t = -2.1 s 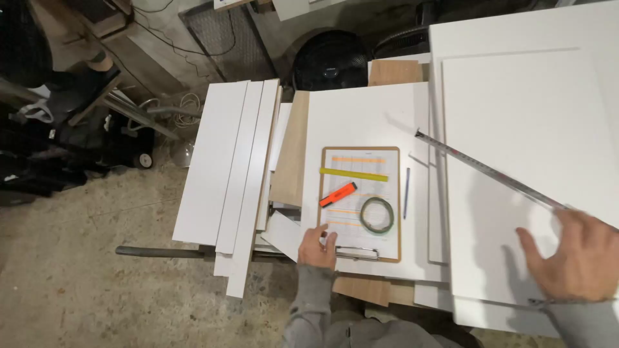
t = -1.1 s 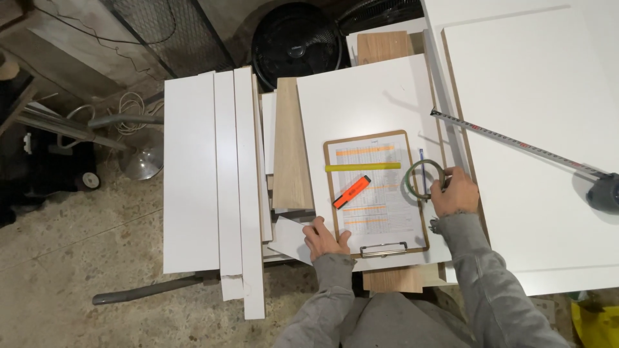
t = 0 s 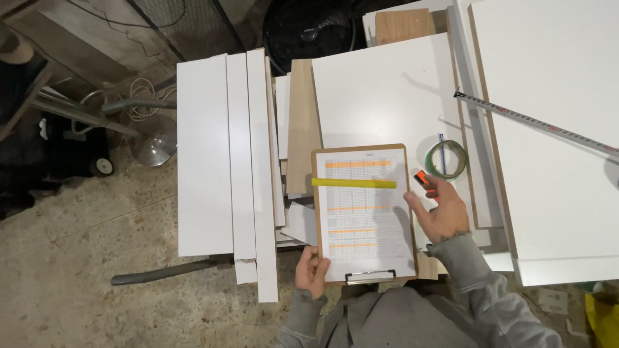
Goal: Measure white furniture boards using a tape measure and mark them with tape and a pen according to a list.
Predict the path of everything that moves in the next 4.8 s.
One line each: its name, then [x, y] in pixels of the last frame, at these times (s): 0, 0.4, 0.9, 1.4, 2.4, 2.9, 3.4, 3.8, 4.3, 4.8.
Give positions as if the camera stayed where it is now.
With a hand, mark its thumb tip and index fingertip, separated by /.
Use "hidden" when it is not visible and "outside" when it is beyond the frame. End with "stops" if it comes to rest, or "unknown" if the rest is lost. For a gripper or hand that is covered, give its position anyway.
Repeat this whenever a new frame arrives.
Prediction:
wooden clipboard with printed list: [364, 215] [439, 227] [599, 281] outside outside outside outside outside outside outside
yellow ruler strip: [354, 183] [404, 190] [471, 212] [508, 222] [506, 201] [505, 201] [503, 241] [507, 255] [502, 251] [500, 253]
orange highlighter: [424, 180] [427, 191] [433, 210] stops
left hand: [327, 260]/[322, 248] [365, 273]/[359, 255] [542, 236]/[527, 239] outside outside/[614, 258] outside/[618, 258] [587, 280]/[564, 293] [608, 301]/[595, 287] [601, 295]/[584, 286] [600, 296]/[584, 285]
right hand: [407, 196]/[430, 179] [489, 198]/[487, 189] outside outside outside outside outside outside outside outside

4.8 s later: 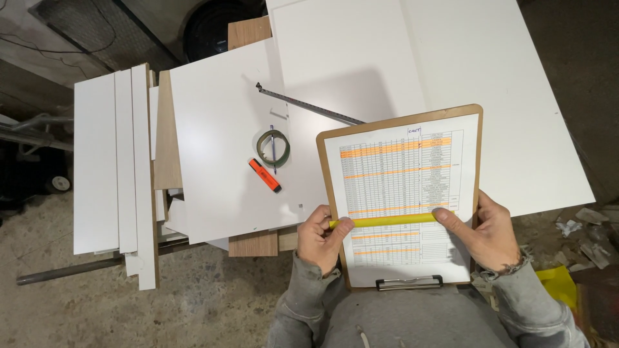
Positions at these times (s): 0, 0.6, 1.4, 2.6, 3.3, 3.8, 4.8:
yellow ruler strip: [389, 220] [388, 216] [388, 215] [387, 209] [388, 205] [389, 199] [385, 168]
left hand: [350, 221]/[347, 215] [349, 218]/[347, 217] [347, 216]/[347, 217] [345, 210]/[338, 228] [349, 214]/[352, 209] [347, 212]/[350, 208] [328, 174]/[338, 188]
right hand: [442, 216]/[445, 194] [442, 212]/[446, 196] [442, 210]/[444, 196] [444, 204]/[444, 198] [445, 200]/[445, 198] [449, 197]/[451, 183] [455, 160]/[452, 162]

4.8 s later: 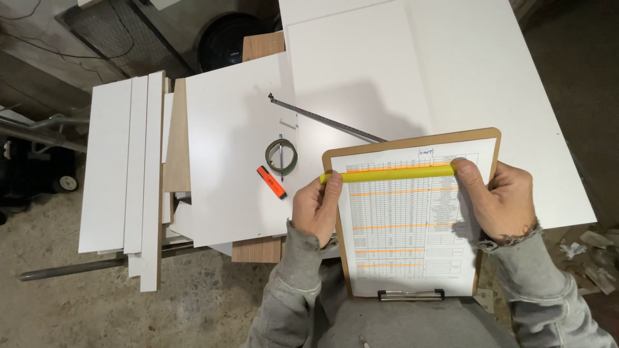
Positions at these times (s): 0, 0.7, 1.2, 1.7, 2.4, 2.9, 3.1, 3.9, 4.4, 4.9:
left hand: [337, 176]/[345, 192] [347, 176]/[351, 178] [347, 177]/[352, 178] [347, 178]/[351, 180] [347, 181]/[350, 183] [347, 182]/[350, 184] [347, 183]/[350, 185] stops

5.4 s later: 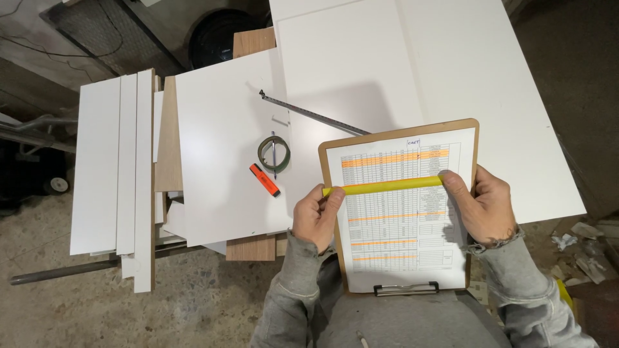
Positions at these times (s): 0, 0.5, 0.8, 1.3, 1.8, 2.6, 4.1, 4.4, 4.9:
left hand: [341, 191]/[345, 195] [340, 194]/[344, 197] [341, 195]/[343, 202] [341, 196]/[342, 204] [341, 197]/[338, 212] [339, 198]/[334, 213] stops

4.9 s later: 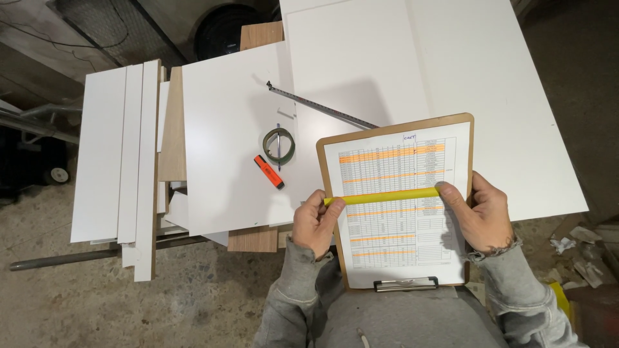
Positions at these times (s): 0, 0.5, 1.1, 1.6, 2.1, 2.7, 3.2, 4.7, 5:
left hand: [341, 202]/[334, 215] [341, 202]/[335, 212] [340, 203]/[340, 205] [341, 204]/[339, 205] [342, 205]/[339, 206] [342, 207]/[340, 205] [342, 209]/[340, 205] [342, 210]/[339, 200] [342, 211]/[340, 199]

